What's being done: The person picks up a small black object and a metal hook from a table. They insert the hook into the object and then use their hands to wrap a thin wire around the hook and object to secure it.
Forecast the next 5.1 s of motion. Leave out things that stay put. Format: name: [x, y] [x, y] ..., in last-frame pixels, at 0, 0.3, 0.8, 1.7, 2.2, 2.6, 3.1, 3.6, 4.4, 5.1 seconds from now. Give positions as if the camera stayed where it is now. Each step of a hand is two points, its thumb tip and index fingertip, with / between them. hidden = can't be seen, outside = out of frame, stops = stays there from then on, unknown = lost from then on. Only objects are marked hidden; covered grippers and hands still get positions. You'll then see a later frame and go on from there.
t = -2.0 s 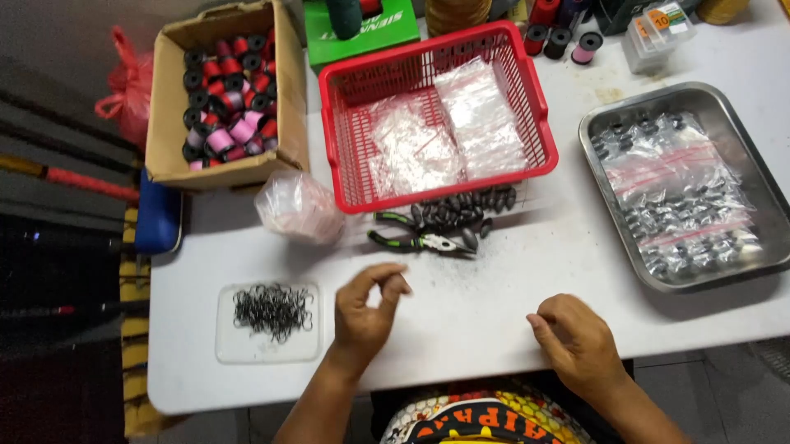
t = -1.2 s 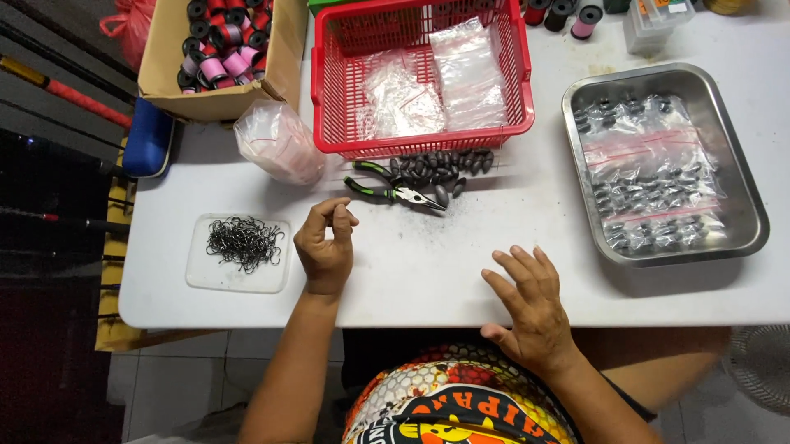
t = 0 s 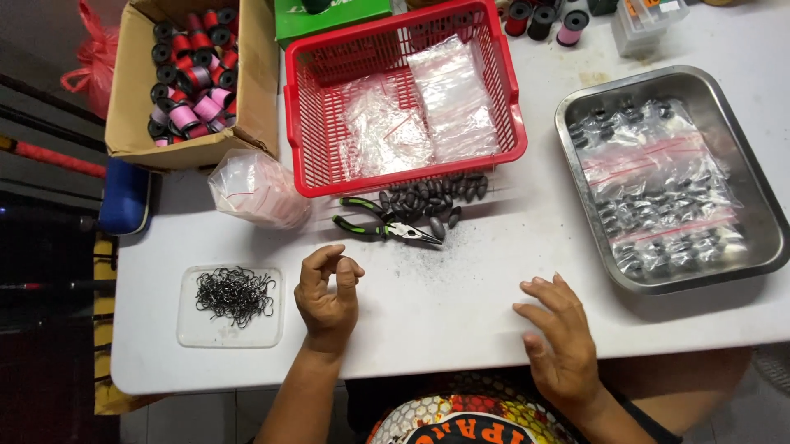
clear plastic tray of black fish hooks: [230, 306] [230, 306] [230, 306] [230, 306] [230, 306] [230, 306] [230, 306] [230, 306] [244, 290] [245, 280]
left hand: [345, 263]/[340, 250] [335, 267]/[330, 262] [401, 215]/[403, 201] [388, 199]/[393, 189] [388, 202]/[394, 192] [384, 199]/[390, 190] [405, 212]/[411, 203] [394, 256]/[391, 235] [339, 324]/[300, 285] [328, 313]/[296, 282]
right hand: [529, 337]/[517, 307] [531, 309]/[531, 286] [557, 287]/[557, 272] [451, 207]/[440, 205] [446, 206]/[443, 210] [431, 209]/[442, 208] [427, 212]/[422, 197] [435, 196]/[431, 186] [455, 185]/[446, 176] [456, 181]/[456, 165]

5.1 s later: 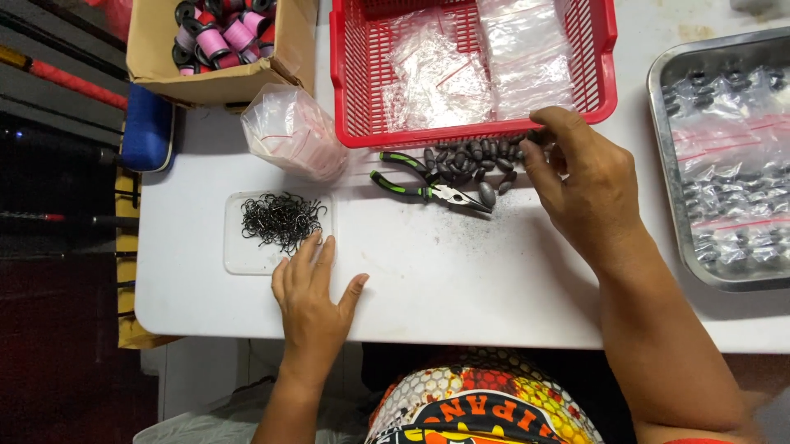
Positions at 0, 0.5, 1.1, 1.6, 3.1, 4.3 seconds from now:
small black oval sinker: [531, 144] [526, 149] [471, 142] [478, 142] [499, 152] [494, 153]
thin metal wire: hidden hidden hidden hidden [562, 142] [514, 151]
left hand: [365, 276]/[332, 240] [521, 169]/[522, 125] [468, 140]/[471, 115] [473, 145]/[462, 127] [500, 156]/[498, 142] [494, 159]/[491, 144]
right hand: [529, 142]/[535, 123] [534, 145]/[539, 131] [485, 168]/[479, 159] [569, 117]/[579, 94] [560, 142]/[537, 128] [531, 142]/[517, 137]

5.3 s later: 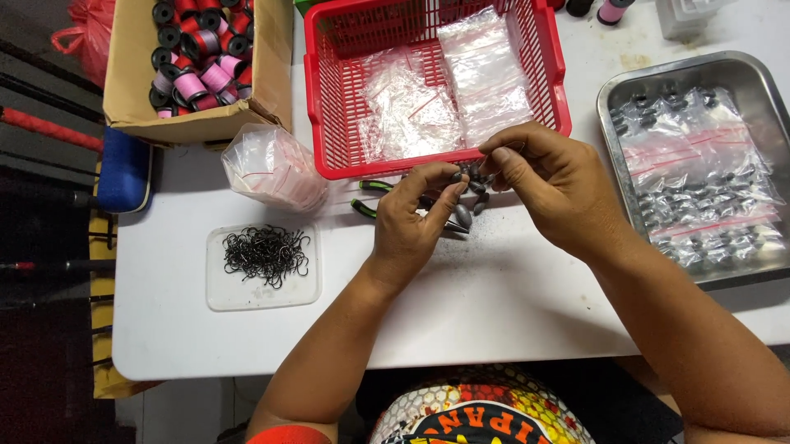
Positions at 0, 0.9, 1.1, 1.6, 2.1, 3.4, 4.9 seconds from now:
small black oval sinker: [462, 179] [462, 180] [464, 179] [470, 185] [478, 180] [480, 191] [474, 198]
thin metal wire: [476, 165] [477, 161] [475, 164] [480, 180] [490, 198] [497, 207] [486, 209]
left hand: [463, 186]/[459, 172] [463, 185]/[459, 171] [464, 186]/[465, 166] [470, 185]/[477, 177] [475, 178]/[483, 166] [481, 191]/[487, 179] [483, 204]/[475, 193]
right hand: [493, 154]/[479, 149] [494, 141]/[480, 144] [482, 148]/[474, 146] [482, 148]/[480, 162] [492, 151]/[491, 166] [492, 160]/[495, 185] [474, 172]/[490, 203]

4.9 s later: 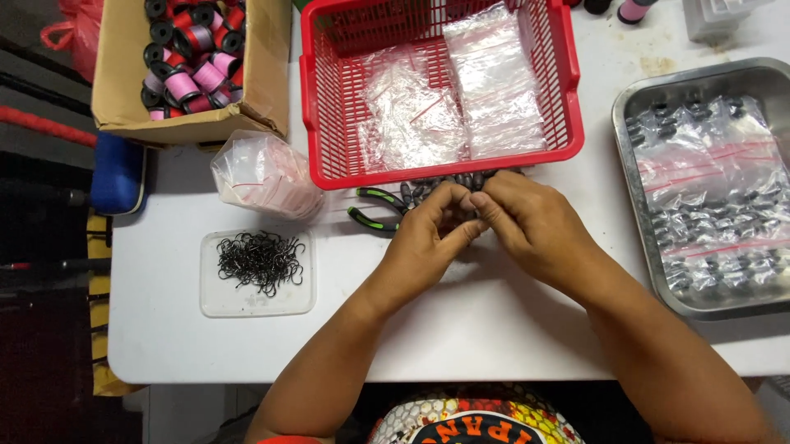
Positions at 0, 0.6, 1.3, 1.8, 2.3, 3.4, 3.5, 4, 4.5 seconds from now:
thin metal wire: [486, 229] [498, 231] [502, 224] [497, 227] [498, 228] [493, 229] [488, 233] [494, 233] [498, 228]
right hand: [474, 191]/[491, 223] [484, 188]/[494, 218] [505, 167]/[511, 201] [494, 174]/[503, 214] [493, 178]/[502, 213] [489, 182]/[498, 217] [478, 190]/[492, 225] [477, 195]/[495, 224] [494, 181]/[509, 208]

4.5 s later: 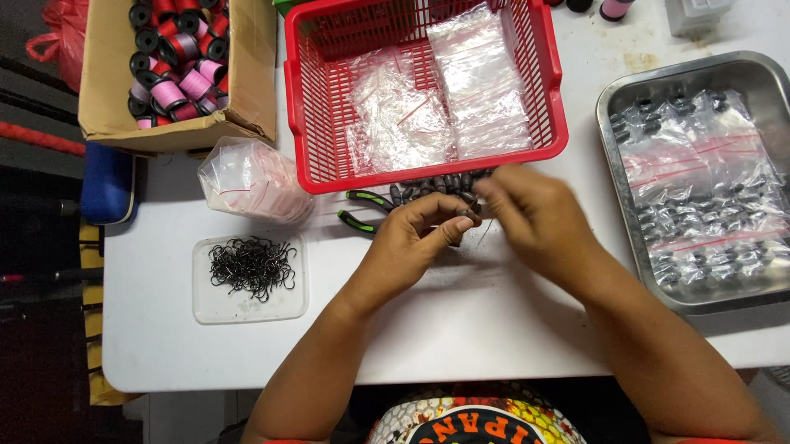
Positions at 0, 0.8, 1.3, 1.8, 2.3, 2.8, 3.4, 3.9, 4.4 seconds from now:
left hand: [471, 219]/[475, 214] [475, 227]/[472, 211] [474, 227]/[469, 213] [468, 214]/[484, 207] [470, 219]/[475, 202] [475, 220]/[475, 200] [477, 216]/[474, 202] [476, 222]/[474, 204] [477, 215]/[483, 200]
right hand: [480, 182]/[496, 208] [483, 175]/[502, 211] [480, 181]/[498, 214] [496, 170]/[509, 205] [487, 178]/[507, 209] [490, 173]/[508, 209] [476, 182]/[487, 214] [467, 194]/[481, 224] [479, 183]/[494, 214]

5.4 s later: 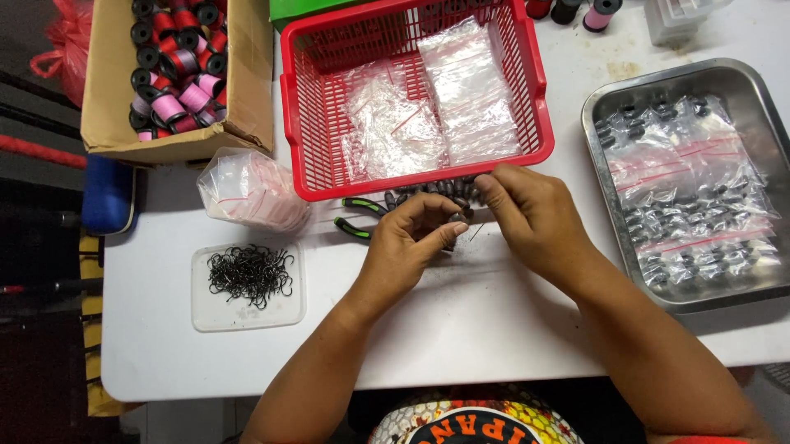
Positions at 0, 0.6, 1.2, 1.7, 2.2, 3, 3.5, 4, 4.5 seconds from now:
right hand: [479, 175]/[493, 211] [455, 196]/[471, 220] [478, 182]/[487, 213] [460, 194]/[474, 226] [454, 197]/[475, 227] [473, 177]/[490, 217] [481, 170]/[490, 206] [463, 193]/[481, 221] [457, 192]/[477, 222]

